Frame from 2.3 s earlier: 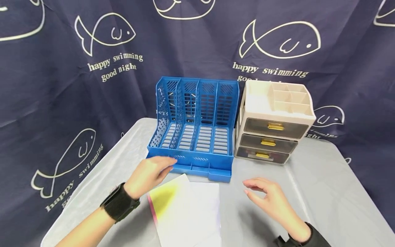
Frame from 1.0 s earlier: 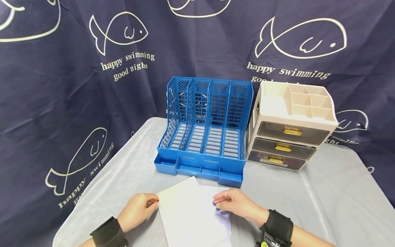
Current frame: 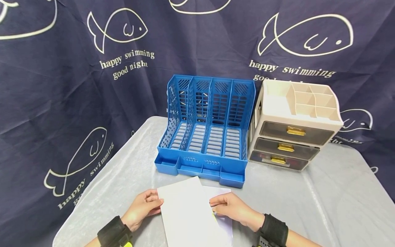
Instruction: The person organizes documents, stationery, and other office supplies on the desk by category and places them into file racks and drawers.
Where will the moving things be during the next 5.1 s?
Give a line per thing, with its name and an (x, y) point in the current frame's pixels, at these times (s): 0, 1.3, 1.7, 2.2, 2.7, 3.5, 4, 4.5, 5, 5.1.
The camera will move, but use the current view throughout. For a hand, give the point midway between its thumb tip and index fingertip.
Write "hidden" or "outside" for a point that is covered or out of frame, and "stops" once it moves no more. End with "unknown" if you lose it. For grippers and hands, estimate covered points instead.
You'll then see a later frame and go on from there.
yellow notebook with pink spine: (191, 216) (220, 205) (243, 204) (248, 198) (251, 193) (230, 121) (237, 103) (239, 107) (235, 112) (235, 112)
left hand: (160, 199) (185, 191) (208, 193) (217, 191) (220, 187) (204, 133) (219, 110) (228, 110) (226, 116) (226, 117)
right hand: (209, 210) (247, 211) (271, 214) (276, 208) (279, 202) (272, 186) stops

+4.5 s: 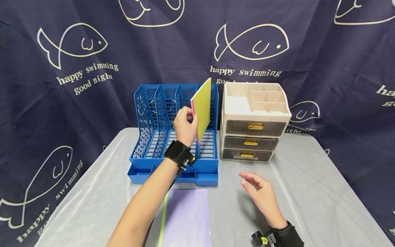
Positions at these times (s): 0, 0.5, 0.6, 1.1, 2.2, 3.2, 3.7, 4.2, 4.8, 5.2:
yellow notebook with pink spine: (202, 110) (201, 115) (201, 115) (201, 117) (201, 122) stops
left hand: (193, 114) (193, 119) (194, 120) (195, 122) (194, 125) (194, 125) (198, 124) (192, 122) (183, 132) (180, 152)

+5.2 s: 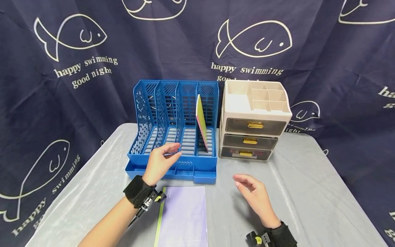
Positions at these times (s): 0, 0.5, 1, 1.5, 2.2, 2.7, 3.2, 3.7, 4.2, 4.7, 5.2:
purple notebook with green spine: (182, 218) (182, 218) (182, 218) (182, 218) (182, 218) (182, 217) (184, 215) (186, 214) (199, 198) (210, 191) (209, 181)
left hand: (178, 149) (167, 171) (158, 186) (159, 188) (162, 188) (166, 191) (166, 186) (168, 182) (175, 180) (183, 183) (182, 176)
right hand: (233, 181) (227, 183) (205, 199) (199, 204) (199, 205) (199, 204) (205, 194) (206, 202) (223, 193) (233, 190) (234, 187)

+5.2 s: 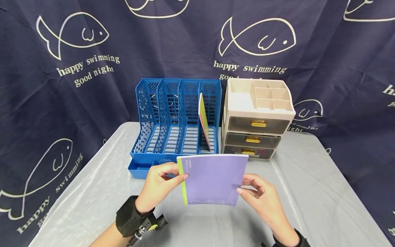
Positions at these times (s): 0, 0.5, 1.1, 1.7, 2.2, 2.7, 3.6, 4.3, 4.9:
purple notebook with green spine: (212, 180) (217, 171) (220, 167) (203, 121) (200, 112) (197, 107) (204, 104) (206, 107) (203, 107)
left hand: (186, 175) (190, 166) (193, 161) (181, 127) (177, 118) (177, 114) (193, 110) (194, 113) (193, 114)
right hand: (237, 186) (241, 184) (244, 182) (245, 183) (244, 184) (243, 185) stops

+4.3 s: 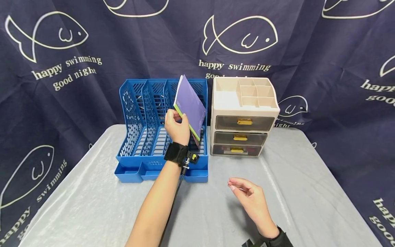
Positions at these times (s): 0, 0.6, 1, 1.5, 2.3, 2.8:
purple notebook with green spine: (190, 108) (187, 108) (190, 110) (193, 114) (194, 119) hidden
left hand: (179, 114) (179, 114) (182, 115) (185, 120) (187, 124) unknown

